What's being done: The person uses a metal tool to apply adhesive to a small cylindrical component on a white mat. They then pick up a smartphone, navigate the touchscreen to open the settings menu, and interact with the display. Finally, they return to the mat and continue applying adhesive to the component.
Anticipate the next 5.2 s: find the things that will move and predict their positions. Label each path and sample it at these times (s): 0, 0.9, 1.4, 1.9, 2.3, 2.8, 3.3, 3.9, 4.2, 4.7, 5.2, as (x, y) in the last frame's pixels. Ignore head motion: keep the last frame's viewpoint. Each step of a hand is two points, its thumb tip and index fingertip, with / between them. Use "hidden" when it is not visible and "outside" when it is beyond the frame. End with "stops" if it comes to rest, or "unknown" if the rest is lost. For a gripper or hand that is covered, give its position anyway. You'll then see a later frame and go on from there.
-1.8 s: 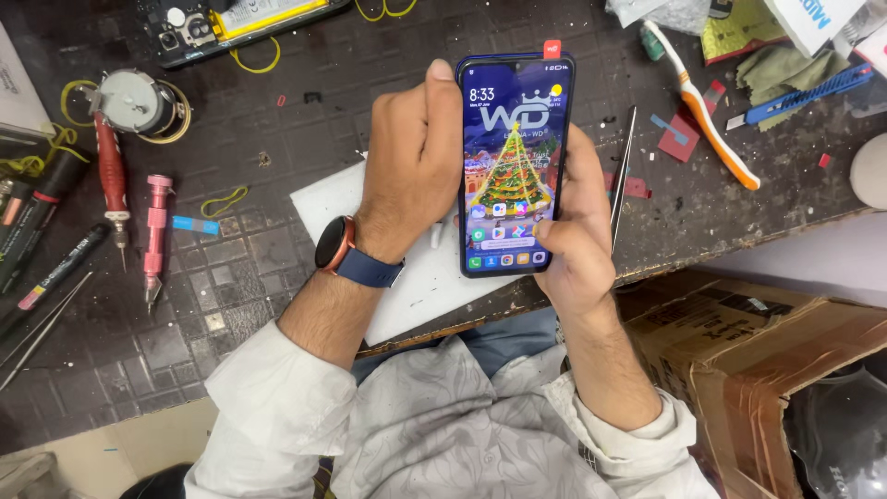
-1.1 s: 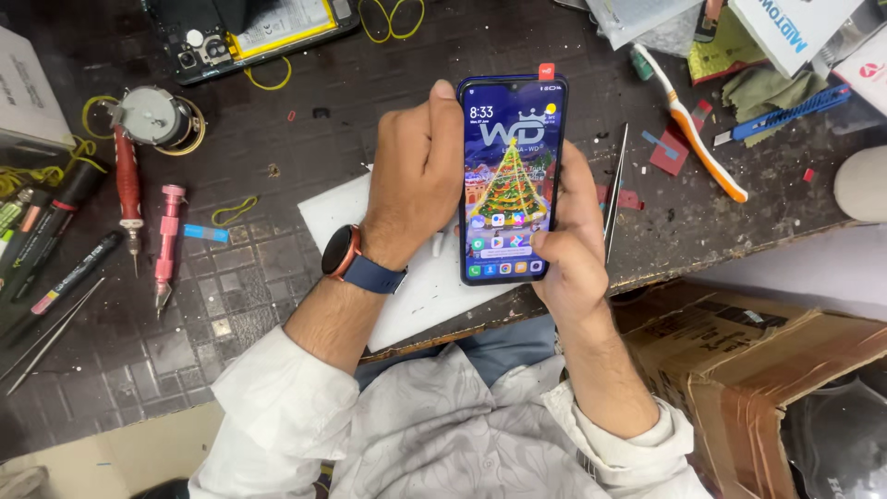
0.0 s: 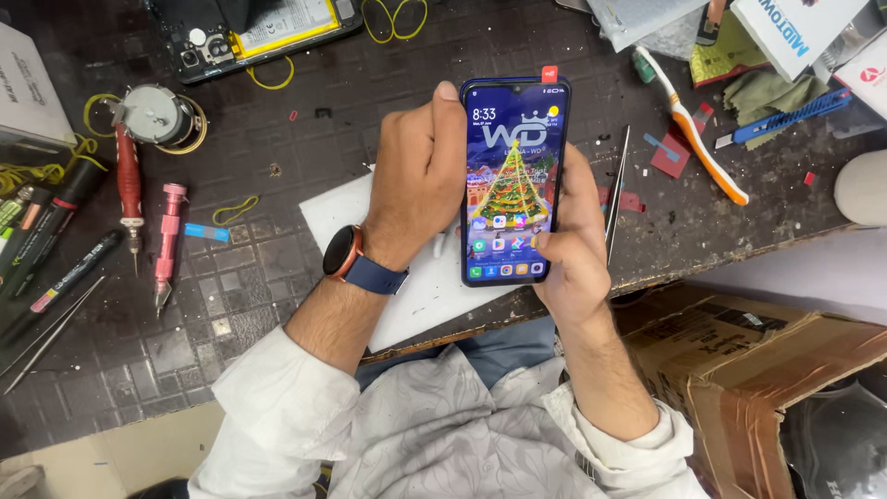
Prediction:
right hand: (547, 250)/(540, 134) (493, 241)/(530, 134) (499, 241)/(529, 134) (524, 230)/(533, 135) (507, 214)/(533, 137) (503, 219)/(524, 145) (499, 222)/(520, 149) (563, 187)/(531, 161) (531, 205)/(525, 154) (531, 212)/(525, 153) (534, 188)/(536, 139)

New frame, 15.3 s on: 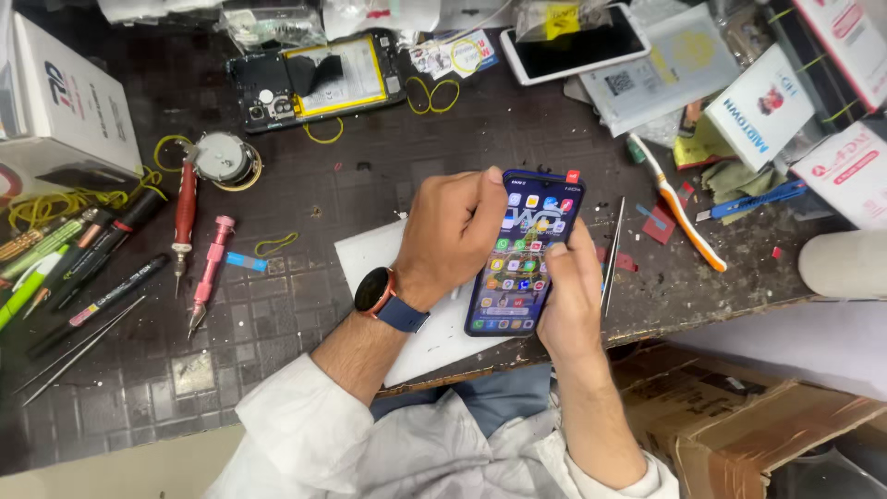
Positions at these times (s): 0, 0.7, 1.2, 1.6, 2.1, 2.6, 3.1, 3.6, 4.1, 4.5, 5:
blue smartphone with red tab: (521, 254) (521, 252) (534, 240) (503, 230) (437, 185) (427, 185) (420, 181) (474, 213) (476, 212) (479, 205) (479, 199)
blue and white glue tube: hidden (600, 279) (600, 279) (600, 279) (600, 279) (600, 279) (600, 279) (592, 264) (614, 252) stops
left hand: (498, 171)/(482, 213) (485, 160)/(469, 209) (526, 190)/(525, 185) (514, 184)/(537, 154) (397, 128)/(457, 92) (384, 129)/(444, 87) (362, 124)/(439, 81) (457, 144)/(515, 132) (469, 143)/(516, 142) (445, 118)/(515, 132) (414, 110)/(515, 131)
right hand: (556, 246)/(546, 205) (579, 291)/(564, 193) (627, 267)/(576, 202) (552, 288)/(550, 200) (518, 269)/(513, 233) (461, 302)/(448, 283) (455, 328)/(459, 314) (574, 265)/(601, 217) (588, 176)/(601, 162) (537, 172)/(539, 134) (552, 204)/(538, 158)

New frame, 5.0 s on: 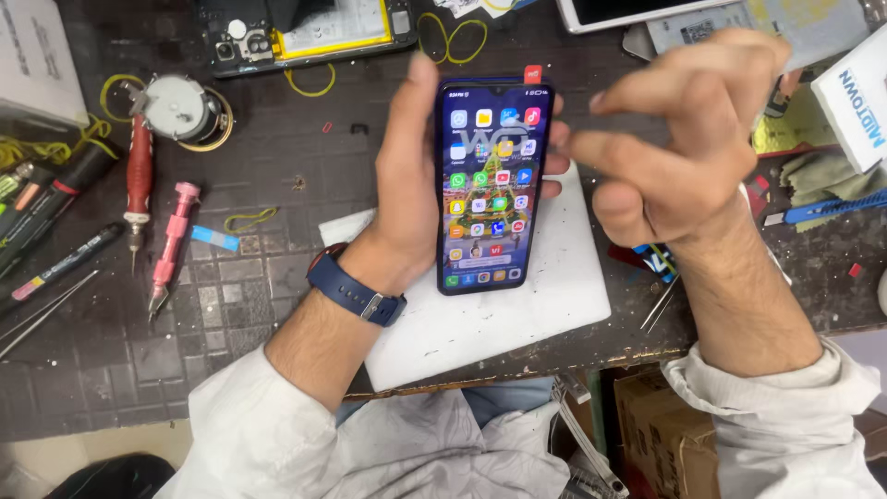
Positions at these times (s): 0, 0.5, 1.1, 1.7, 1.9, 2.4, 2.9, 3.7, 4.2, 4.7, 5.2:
left hand: (420, 64)/(549, 100) (421, 62)/(545, 106) (428, 68)/(544, 109) (425, 68)/(535, 116) (424, 68)/(530, 105) (426, 68)/(535, 102) (426, 69)/(544, 104) (426, 71)/(537, 103) (424, 75)/(524, 102) (426, 74)/(541, 104) (428, 76)/(532, 106)
right hand: (585, 206)/(575, 139) (532, 283)/(511, 207) (542, 262)/(507, 186) (539, 258)/(502, 176) (548, 250)/(510, 167) (578, 215)/(529, 127) (612, 216)/(539, 136) (572, 262)/(536, 156) (501, 245)/(520, 197) (553, 169)/(556, 100) (558, 219)/(520, 158)

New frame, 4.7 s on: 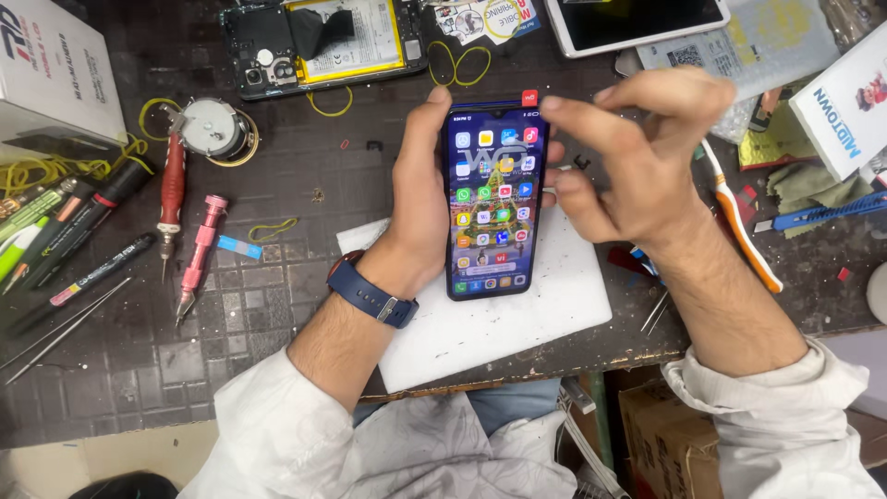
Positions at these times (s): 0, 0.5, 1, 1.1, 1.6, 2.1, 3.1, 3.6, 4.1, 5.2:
right hand: (553, 175)/(556, 110) (558, 221)/(522, 165) (584, 253)/(541, 185) (584, 255)/(540, 188) (539, 334)/(491, 265) (626, 286)/(542, 201) (594, 257)/(533, 177) (618, 278)/(552, 203) (536, 357)/(494, 276) (589, 225)/(531, 112)

